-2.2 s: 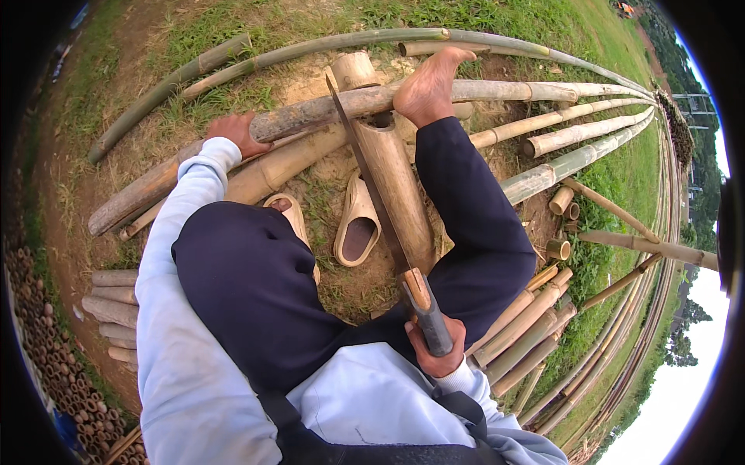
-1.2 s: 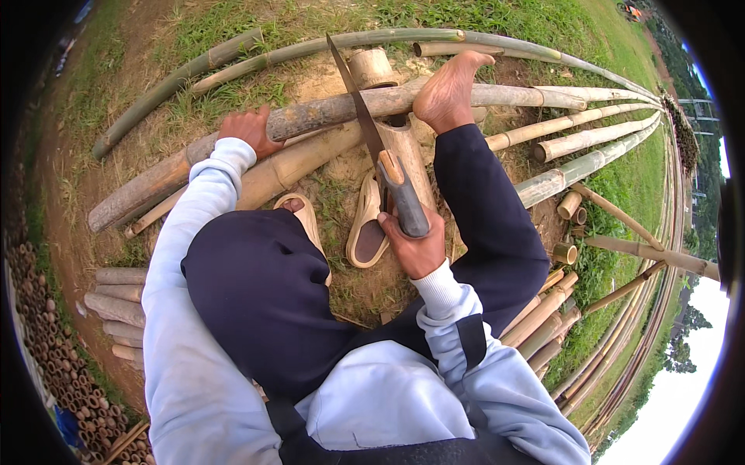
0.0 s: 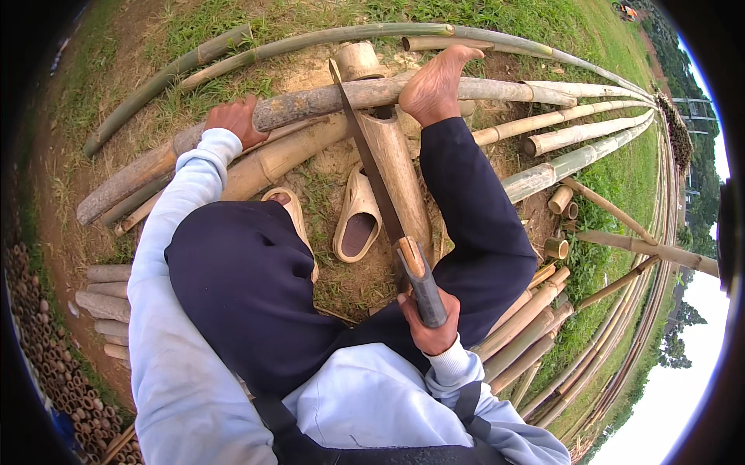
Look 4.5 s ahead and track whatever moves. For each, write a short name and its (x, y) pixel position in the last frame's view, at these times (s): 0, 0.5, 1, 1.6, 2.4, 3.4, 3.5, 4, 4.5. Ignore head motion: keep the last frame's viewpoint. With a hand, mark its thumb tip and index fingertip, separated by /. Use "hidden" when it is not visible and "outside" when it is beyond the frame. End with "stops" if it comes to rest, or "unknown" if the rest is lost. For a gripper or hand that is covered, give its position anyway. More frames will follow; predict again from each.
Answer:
hand saw: (388, 212) (389, 216) (387, 214) (367, 141) (366, 145) (381, 199) (391, 214) (375, 176) (356, 125)
right hand: (403, 298)/(407, 292) (399, 294)/(405, 288) (402, 295)/(404, 268) (375, 218)/(385, 219) (371, 222)/(382, 218) (393, 282)/(396, 260) (405, 288)/(407, 263) (390, 253)/(393, 232) (360, 198)/(367, 194)

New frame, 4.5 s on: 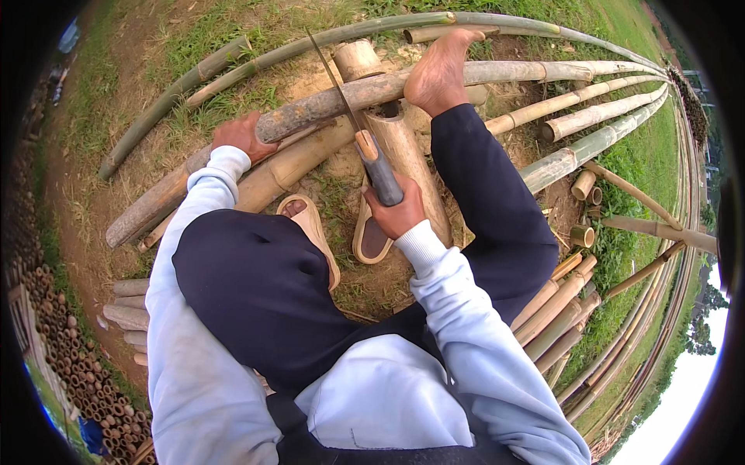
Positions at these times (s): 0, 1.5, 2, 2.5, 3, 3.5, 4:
hand saw: (356, 128) (364, 149) (379, 187) (390, 208) (393, 211) (360, 179) (398, 136)
short mottled bamboo section: (200, 160) (197, 167) (199, 165) (201, 167) (200, 165) (185, 190) (176, 244)
left hand: (269, 148)/(252, 117) (271, 147)/(254, 121) (270, 150)/(253, 122) (271, 149)/(254, 123) (270, 150)/(254, 123) (242, 167)/(219, 143) (186, 267)/(167, 231)
right hand: (368, 202)/(376, 196) (385, 219)/(391, 210) (396, 263)/(398, 246) (404, 281)/(405, 260) (403, 287)/(404, 266) (387, 257)/(392, 250) (432, 230)/(438, 237)

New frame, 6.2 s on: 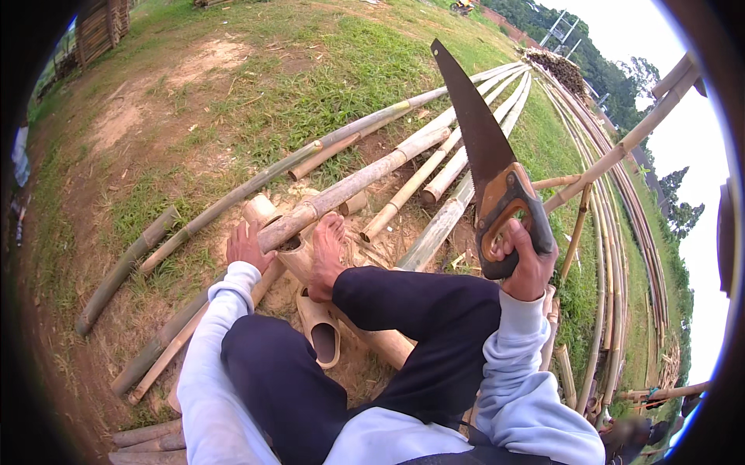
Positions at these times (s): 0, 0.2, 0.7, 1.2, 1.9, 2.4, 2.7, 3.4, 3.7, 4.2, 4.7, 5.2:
hand saw: (491, 163) (502, 176) (492, 176) (499, 179) (498, 172) (491, 169) (476, 169) (481, 170) (489, 167) (487, 164) (492, 170) (492, 168)
long weathered bamboo pole: (361, 180) (355, 182) (342, 186) (264, 239) (255, 254) stops
thin bamboo slat: (177, 344) (177, 344) (177, 344) (177, 344) (177, 344) (169, 331) (143, 367) (144, 365) (160, 336) (153, 310) (203, 300) (204, 302)
left hand: (272, 252)/(255, 225) (277, 250)/(251, 235) (258, 240)/(247, 248) (138, 316)/(141, 312) (147, 328)/(127, 331) (219, 268)/(214, 272) (230, 272)/(233, 270) (237, 273)/(237, 271) (234, 264)/(229, 270) (225, 224)/(209, 222) (291, 213)/(271, 201) (297, 227)/(278, 219)
right hand: (516, 223)/(517, 219) (522, 225)/(524, 221) (519, 221)/(522, 220) (530, 225)/(527, 224) (543, 221)/(536, 224) (536, 218)/(530, 224) (534, 221)/(531, 239) (541, 224)/(537, 238) (544, 225)/(538, 233) (540, 217)/(537, 231) stops

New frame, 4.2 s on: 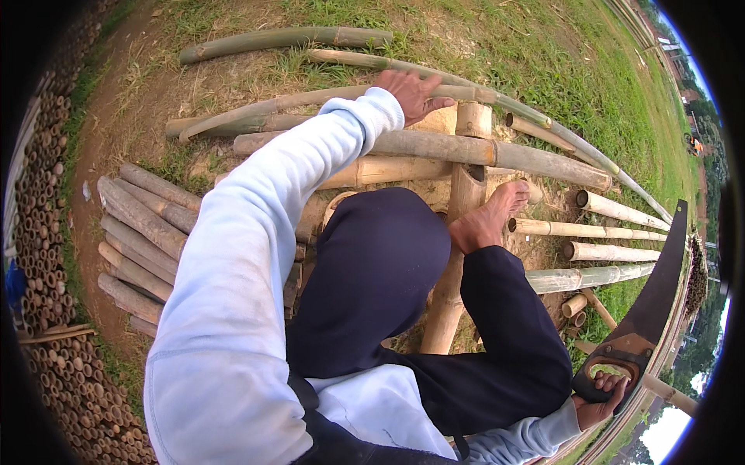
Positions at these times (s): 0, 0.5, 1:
thin bamboo slat: (320, 96) (370, 137) (367, 139)
left hand: (453, 102)/(430, 82) (523, 165)/(507, 132) (507, 177)/(492, 148)

